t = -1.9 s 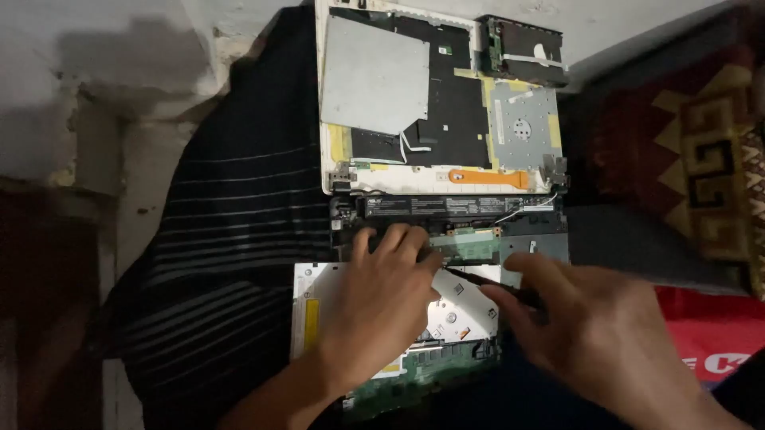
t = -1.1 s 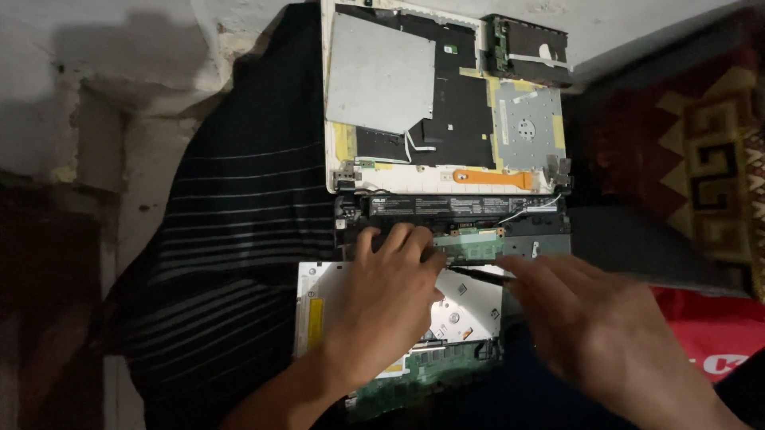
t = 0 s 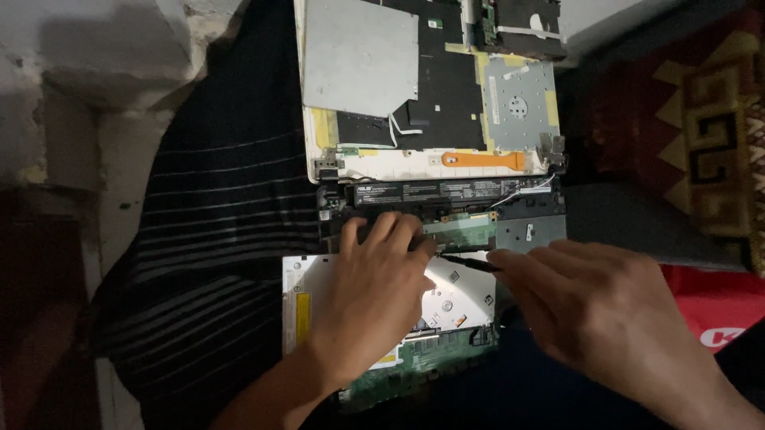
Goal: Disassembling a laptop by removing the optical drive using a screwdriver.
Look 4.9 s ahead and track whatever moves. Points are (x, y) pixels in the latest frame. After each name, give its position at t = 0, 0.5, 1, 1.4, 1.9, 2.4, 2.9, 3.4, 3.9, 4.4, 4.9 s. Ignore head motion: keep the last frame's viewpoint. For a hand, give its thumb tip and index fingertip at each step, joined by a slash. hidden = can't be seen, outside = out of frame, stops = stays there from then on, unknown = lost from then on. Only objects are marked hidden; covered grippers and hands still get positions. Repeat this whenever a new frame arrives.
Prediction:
right hand: (504, 282)/(492, 263) (518, 277)/(506, 251) (515, 274)/(507, 255) (516, 273)/(506, 255) (518, 272)/(504, 254) (518, 273)/(506, 253) (515, 277)/(506, 256) (502, 281)/(504, 279) (503, 280)/(507, 272) (499, 277)/(507, 272) (522, 275)/(512, 283)

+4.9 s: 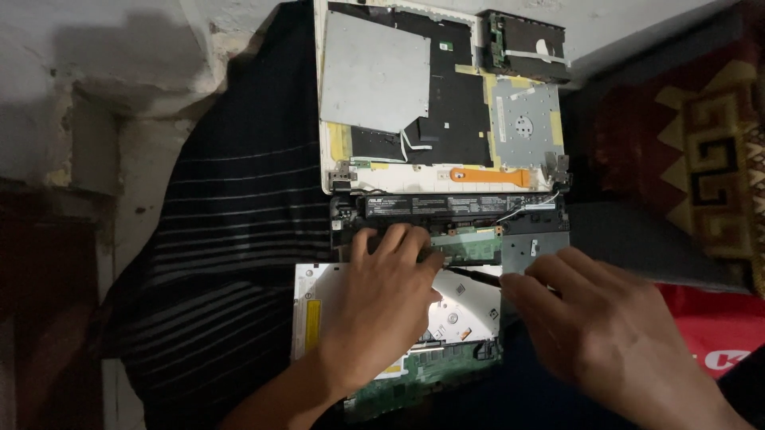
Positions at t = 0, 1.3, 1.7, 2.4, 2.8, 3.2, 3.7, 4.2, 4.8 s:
black screwdriver: (495, 281) (498, 240) (491, 237) (478, 230) (476, 234) (486, 225) stops
left hand: (432, 292)/(437, 264) (442, 289)/(436, 267) (440, 291)/(435, 265) (443, 292)/(435, 267) (443, 294)/(436, 267) (442, 310)/(435, 268) (418, 370)/(420, 268) (410, 371)/(420, 266) (419, 368)/(422, 264)
right hand: (526, 288)/(516, 296) (541, 237)/(522, 230) (518, 242)/(513, 223) (524, 216)/(510, 204) (525, 216)/(507, 203) (523, 269)/(512, 231) (475, 353)/(475, 272) (477, 350)/(473, 274) (474, 354)/(464, 274)

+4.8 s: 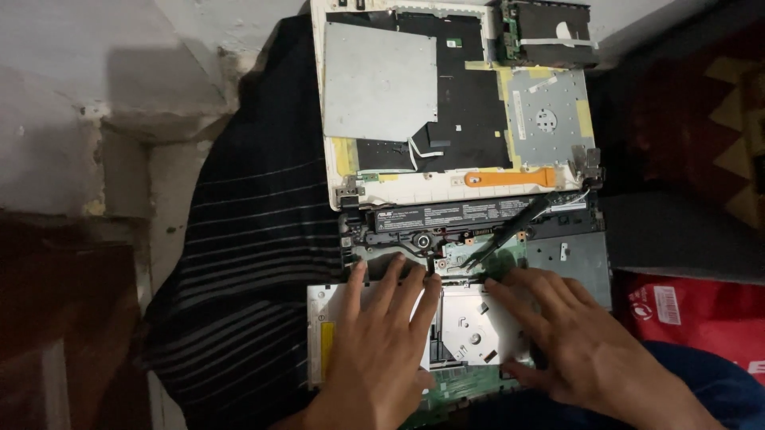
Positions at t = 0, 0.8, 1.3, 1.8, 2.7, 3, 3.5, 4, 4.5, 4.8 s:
left hand: (443, 384)/(439, 278) (440, 386)/(440, 282) (440, 388)/(441, 280) (440, 386)/(442, 280) (445, 321)/(436, 281) (445, 312)/(437, 284) (443, 306)/(441, 280) (451, 325)/(438, 286) (453, 320)/(437, 286) (447, 300)/(439, 281)
right hand: (501, 370)/(486, 287) (509, 367)/(489, 286) (512, 376)/(491, 287) (519, 367)/(495, 286) (515, 367)/(504, 304) (516, 365)/(501, 302) (516, 333)/(494, 293) (513, 325)/(497, 290) (509, 333)/(494, 290) (521, 334)/(495, 294)

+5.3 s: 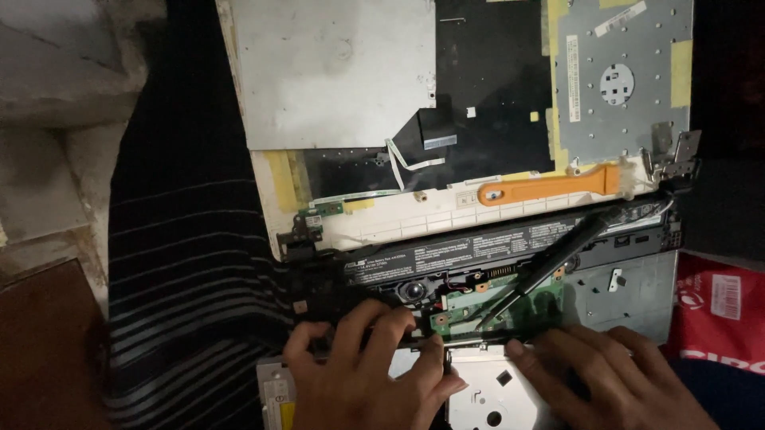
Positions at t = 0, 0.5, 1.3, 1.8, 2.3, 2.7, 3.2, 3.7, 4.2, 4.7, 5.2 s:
silver optical drive with yellow label: (406, 400) (410, 402) (413, 403) (414, 402) (416, 403) (413, 404) (411, 411) (408, 405) (414, 411) (416, 423) (421, 416)
left hand: (454, 371)/(433, 354) (459, 374)/(436, 350) (455, 389)/(437, 359) (457, 383)/(436, 355) (481, 419)/(440, 344) (433, 348)/(434, 339) outside/(431, 340) outside/(475, 338) outside/(472, 354) outside/(453, 360) outside/(480, 384)
right hand: (548, 393)/(513, 342) (532, 427)/(515, 344) outside/(509, 346) (544, 423)/(508, 339) outside/(511, 336) outside/(514, 338) outside/(514, 339) outside/(511, 343) outside/(517, 350) outside/(524, 362) outside/(525, 358)

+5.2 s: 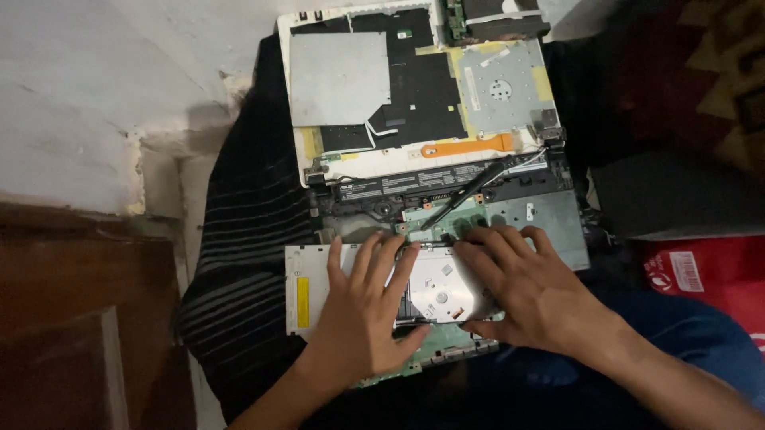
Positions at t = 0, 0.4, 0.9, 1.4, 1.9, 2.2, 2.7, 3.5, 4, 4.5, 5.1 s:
left hand: (432, 330)/(416, 246) (434, 333)/(428, 257) (434, 343)/(433, 263) (433, 347)/(439, 267) (426, 340)/(407, 246) (426, 335)/(411, 244) (423, 333)/(406, 242) (424, 319)/(398, 251) (423, 317)/(395, 249) stops
right hand: (467, 329)/(457, 250) (469, 329)/(460, 250) (472, 343)/(464, 257) (471, 346)/(466, 261) (471, 339)/(467, 254) (472, 331)/(467, 251) (464, 323)/(456, 246) (472, 328)/(460, 251) (470, 322)/(462, 250) (480, 328)/(468, 257) (483, 326)/(470, 257)

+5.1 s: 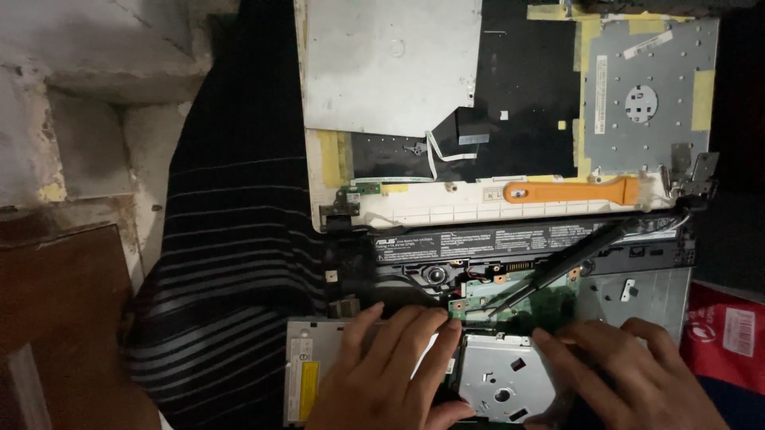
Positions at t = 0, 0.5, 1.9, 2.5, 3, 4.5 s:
left hand: (473, 407)/(454, 330) (468, 406)/(455, 328) (472, 401)/(456, 330) (467, 400)/(458, 331) (467, 399)/(468, 337) (480, 399)/(462, 329)
right hand: (541, 416)/(543, 331) (531, 421)/(540, 330) (531, 415)/(535, 329) (513, 420)/(534, 333) (511, 419)/(538, 331) (495, 419)/(535, 335)

